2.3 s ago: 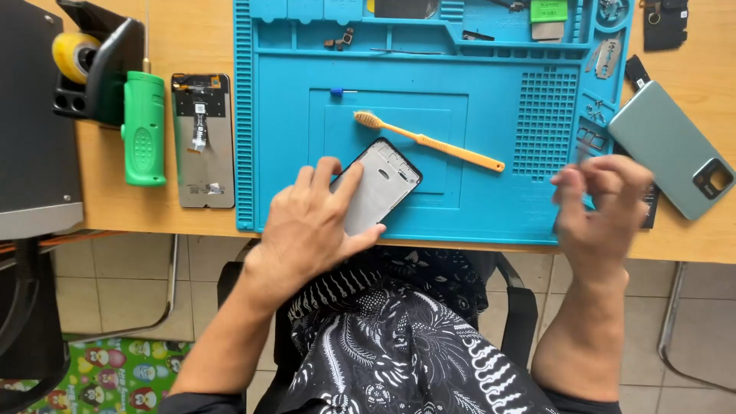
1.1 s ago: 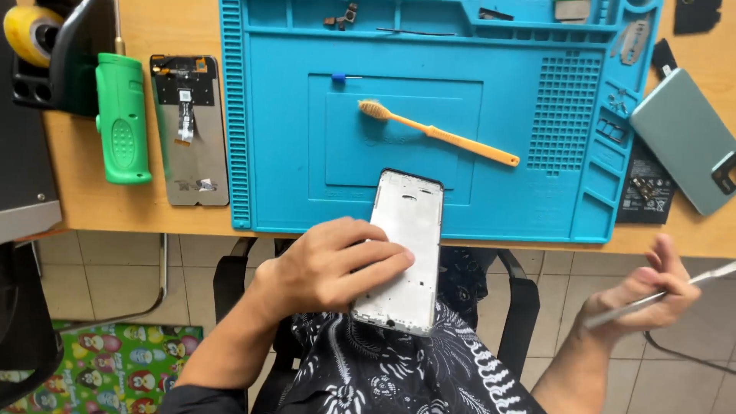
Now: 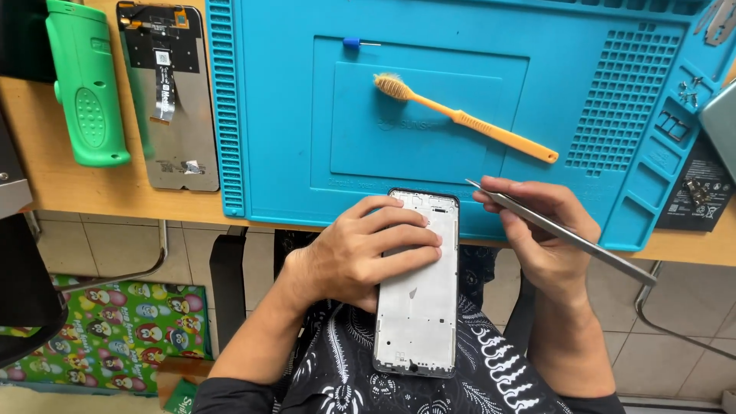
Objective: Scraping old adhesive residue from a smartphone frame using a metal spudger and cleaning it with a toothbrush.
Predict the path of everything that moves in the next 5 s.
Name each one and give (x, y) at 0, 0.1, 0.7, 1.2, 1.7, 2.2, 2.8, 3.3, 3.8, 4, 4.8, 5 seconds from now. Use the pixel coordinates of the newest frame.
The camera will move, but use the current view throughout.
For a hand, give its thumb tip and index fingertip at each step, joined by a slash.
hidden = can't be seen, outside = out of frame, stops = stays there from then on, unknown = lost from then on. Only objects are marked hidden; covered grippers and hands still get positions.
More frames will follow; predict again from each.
silver and black smartphone frame: (419, 283) (417, 284) (424, 281) (422, 286) (439, 285) (457, 278) (461, 278) (463, 276) (462, 279) (462, 279) (467, 275) (473, 272)
long metal tweezers: (563, 233) (561, 230) (551, 235) (525, 260) (585, 226) (569, 243) (575, 249) (558, 255) (591, 186) (589, 179) (587, 191) (571, 194)
left hand: (406, 275)/(435, 252) (412, 284)/(434, 253) (427, 248)/(436, 248) (417, 244)/(433, 235) (439, 265)/(442, 230) (453, 251)/(461, 228) (457, 249)/(462, 225) (456, 248)/(464, 225) (462, 257)/(464, 223) (463, 255)/(465, 223) (462, 239)/(465, 225) (462, 230)/(469, 226)
right hand: (502, 209)/(510, 191) (499, 211)/(508, 193) (490, 217)/(487, 209) (456, 242)/(459, 230) (517, 202)/(515, 183) (502, 200)/(497, 192) (509, 199)/(502, 196) (496, 200)/(489, 201) (492, 184)/(514, 172) (494, 182)/(514, 173) (492, 185)/(511, 178) (482, 186)/(500, 174)

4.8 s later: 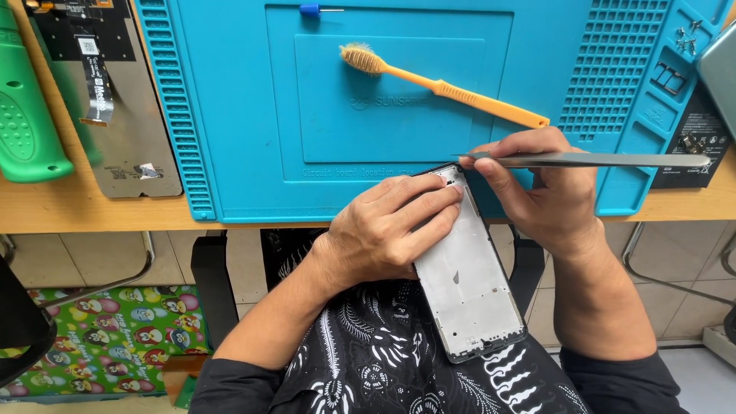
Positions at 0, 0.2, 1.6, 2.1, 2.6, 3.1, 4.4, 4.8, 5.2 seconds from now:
silver and black smartphone frame: (459, 262) (466, 258) (467, 265) (470, 266) (491, 260) (496, 244) (488, 249) (472, 237) (480, 239)
long metal tweezers: (581, 160) (564, 164) (561, 138) (546, 164) (578, 216) (582, 218) (554, 223) (572, 229) (578, 227)
left hand: (451, 224)/(453, 209) (451, 215)/(457, 209) (453, 232)/(460, 204) (460, 236)/(461, 205) (477, 206)/(464, 222) (483, 215)/(483, 211) (463, 218)/(467, 212) (445, 210)/(453, 206) (444, 207)/(454, 206)
right hand: (479, 162)/(499, 152) (468, 163)/(486, 149) (467, 152)/(490, 144) (471, 166)/(488, 155) (485, 186)/(508, 177) (493, 179)/(495, 175) (481, 183)/(472, 183) (486, 194)/(477, 189) (489, 192)/(483, 191)

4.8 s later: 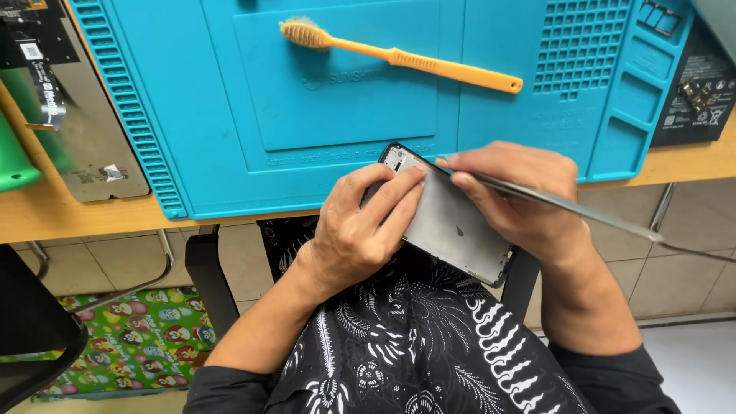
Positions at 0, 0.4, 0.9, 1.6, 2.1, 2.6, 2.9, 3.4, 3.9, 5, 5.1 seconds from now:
silver and black smartphone frame: (443, 216) (452, 219) (454, 219) (455, 219) (454, 218) (452, 217) (449, 219) (446, 228) (442, 227) (333, 276) (326, 275)
long metal tweezers: (550, 200) (558, 197) (594, 200) (581, 173) (581, 205) (547, 205) (523, 198) (513, 182) (506, 166) (520, 198) (481, 204)
left hand: (410, 190)/(422, 185) (410, 187)/(423, 185) (412, 186)/(424, 186) (413, 189)/(425, 186) (413, 190)/(426, 186) (410, 192)/(425, 186) (409, 191)/(425, 189) (407, 191)/(419, 192) (408, 192)/(420, 194) (335, 253)/(360, 239) (332, 258)/(355, 239)
right hand: (457, 169)/(447, 165) (461, 167)/(454, 167) (492, 179)/(486, 179) (475, 164)/(471, 162) (484, 178)/(476, 179) (457, 168)/(448, 171) (438, 167)/(429, 167) (428, 155)/(417, 163) (410, 155)/(401, 157) (438, 185)/(422, 171) (400, 196)/(389, 186)

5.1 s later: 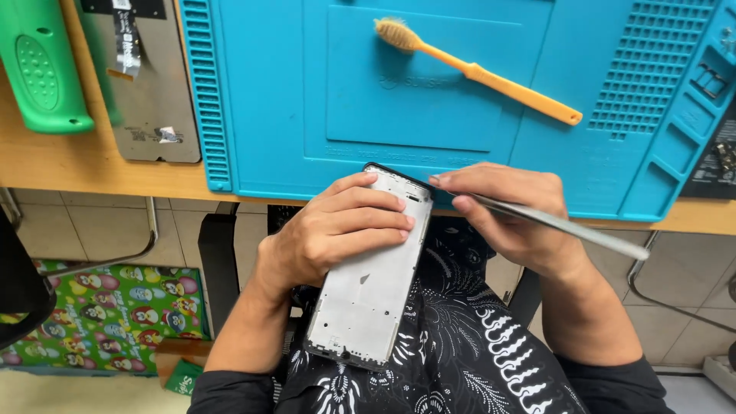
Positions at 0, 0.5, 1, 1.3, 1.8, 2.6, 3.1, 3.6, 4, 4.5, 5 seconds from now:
silver and black smartphone frame: (371, 266) (373, 266) (379, 265) (378, 265) (378, 264) (373, 264) (381, 265) (383, 263) stops
long metal tweezers: (538, 217) (548, 222) (546, 208) (547, 196) (515, 204) (482, 181) (486, 163) (532, 170) (471, 170) (498, 161) (554, 197)
left hand: (381, 250)/(403, 235) (383, 245)/(403, 232) (389, 245)/(407, 229) (388, 248)/(408, 230) (387, 245)/(407, 230) (381, 243)/(403, 232) (387, 237)/(408, 234) stops
right hand: (457, 199)/(444, 189) (464, 198)/(452, 192) (455, 191)/(445, 187) (449, 182)/(440, 179) (424, 186)/(418, 180) (388, 171)/(382, 168) (387, 171)/(383, 167) (427, 178)/(419, 173) (373, 177)/(370, 176) (396, 173)/(392, 168) (450, 189)/(445, 183)

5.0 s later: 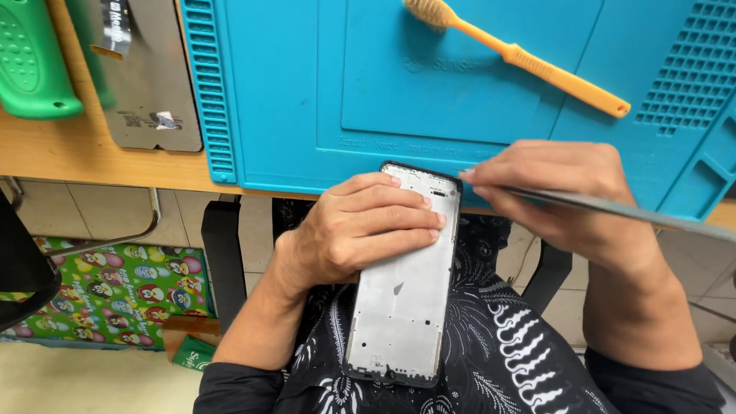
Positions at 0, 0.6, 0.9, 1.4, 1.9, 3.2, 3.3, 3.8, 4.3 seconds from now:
long metal tweezers: (600, 206) (592, 227) (552, 245) (505, 241) (497, 230) (525, 198) (574, 205) (586, 213) (528, 249)
left hand: (413, 242)/(433, 234) (411, 240)/(433, 233) (414, 241)/(434, 234) (414, 241)/(432, 232) (414, 240)/(427, 233) (406, 239)/(410, 231) stops
right hand: (478, 191)/(473, 184) (473, 194)/(472, 186) (460, 200)/(455, 193) (438, 207)/(424, 185) (430, 202)/(414, 179) (424, 186)/(410, 178) (463, 193)/(443, 184) (473, 192)/(457, 177) (464, 213)/(451, 195)

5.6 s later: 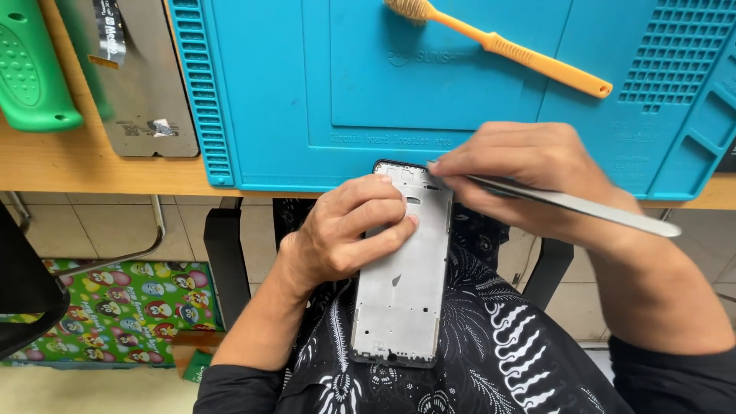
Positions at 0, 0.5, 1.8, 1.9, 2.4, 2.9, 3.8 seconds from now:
silver and black smartphone frame: (404, 263) (396, 262) (370, 170) (367, 166) (410, 175) (404, 182) (74, 357)
long metal tweezers: (554, 199) (490, 201) (695, 190) (677, 216) (616, 268) outside outside
orange toothbrush: (498, 44) (498, 44) (498, 44) (498, 44) (498, 44) (498, 44) (491, 189)
left hand: (410, 219)/(407, 221) (398, 224)/(406, 222) (344, 143)/(356, 124) (324, 165)/(359, 131) (364, 212)/(359, 171) (373, 173)/(343, 142) (12, 409)/outside
right hand: (444, 180)/(436, 174) (397, 183)/(386, 172) (594, 170)/(590, 120) (581, 195)/(578, 146) (516, 214)/(521, 175) outside/(639, 7) (481, 208)/(469, 195)

